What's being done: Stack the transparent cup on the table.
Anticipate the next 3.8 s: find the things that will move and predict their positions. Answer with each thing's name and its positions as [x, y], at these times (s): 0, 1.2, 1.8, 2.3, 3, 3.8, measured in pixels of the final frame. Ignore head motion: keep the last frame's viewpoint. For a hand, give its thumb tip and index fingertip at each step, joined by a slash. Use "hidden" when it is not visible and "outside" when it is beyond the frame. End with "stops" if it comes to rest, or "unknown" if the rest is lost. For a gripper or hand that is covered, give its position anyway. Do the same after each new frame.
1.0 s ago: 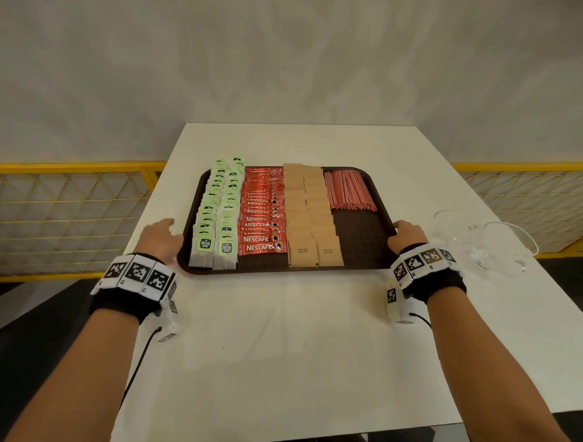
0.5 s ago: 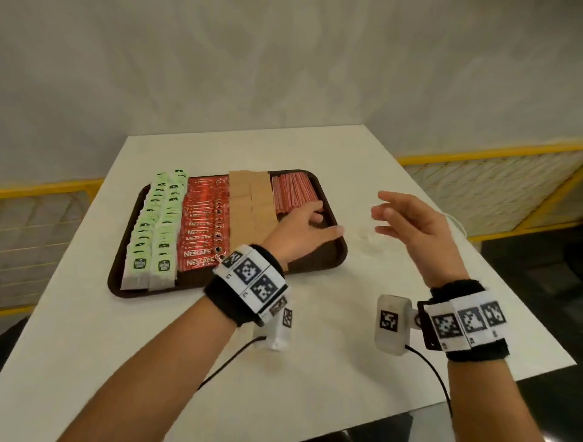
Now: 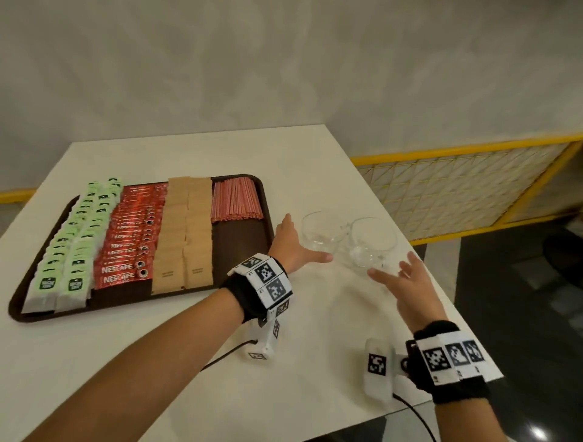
transparent cup with handle: [323, 231] [308, 177] stops
transparent cup with handle: [369, 242] [351, 229] [346, 229] [336, 226] [316, 212] [317, 213]
left hand: [333, 255]/[284, 216] [310, 196]/[294, 173] [308, 204]/[295, 179] [305, 218]/[291, 177] [319, 229]/[300, 213] [318, 230]/[299, 214]
right hand: [366, 270]/[406, 250] [362, 250]/[358, 230] [357, 242]/[352, 229] [350, 237]/[344, 233] [329, 222]/[323, 216] [331, 222]/[323, 213]

